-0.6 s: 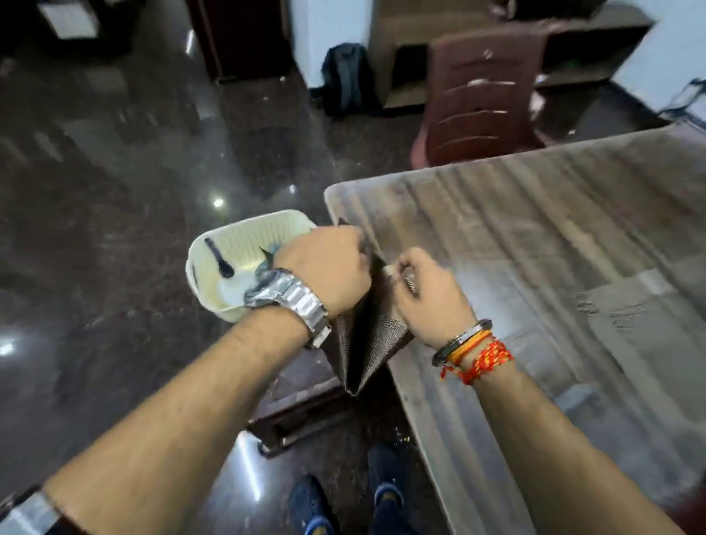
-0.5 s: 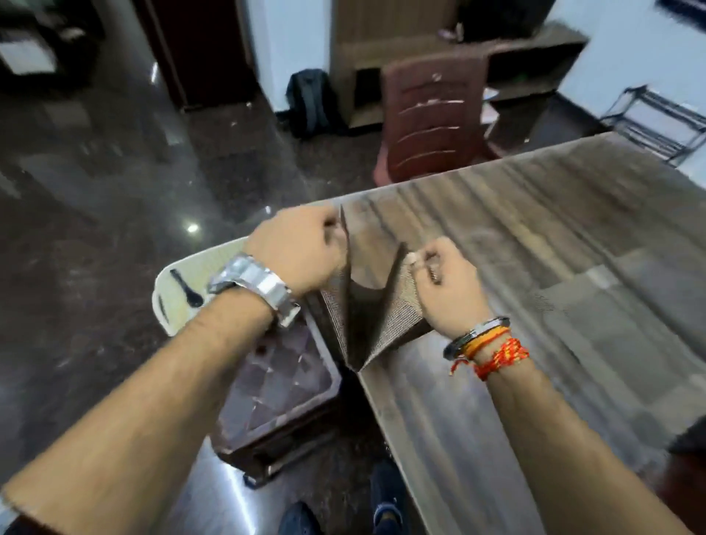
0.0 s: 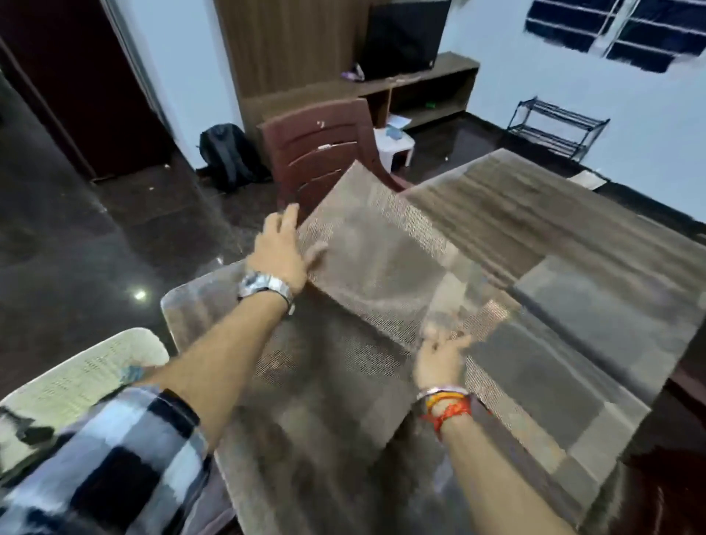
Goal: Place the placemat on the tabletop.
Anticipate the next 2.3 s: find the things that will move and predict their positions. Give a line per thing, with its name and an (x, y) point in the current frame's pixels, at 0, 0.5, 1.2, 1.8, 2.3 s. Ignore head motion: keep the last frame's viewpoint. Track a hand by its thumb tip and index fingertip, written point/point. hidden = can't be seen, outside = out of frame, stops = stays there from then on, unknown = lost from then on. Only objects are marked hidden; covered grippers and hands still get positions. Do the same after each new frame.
brown woven placemat: (359, 318) (378, 308) (393, 255) (401, 250) (402, 250)
left hand: (326, 237)/(301, 217) (376, 293)/(368, 277) (379, 259)/(378, 244) (387, 253)/(385, 238) (387, 252)/(386, 237)
right hand: (433, 331)/(453, 335) (365, 320)/(377, 292) (384, 264)/(397, 248) (391, 257)/(404, 241) (392, 257)/(404, 241)

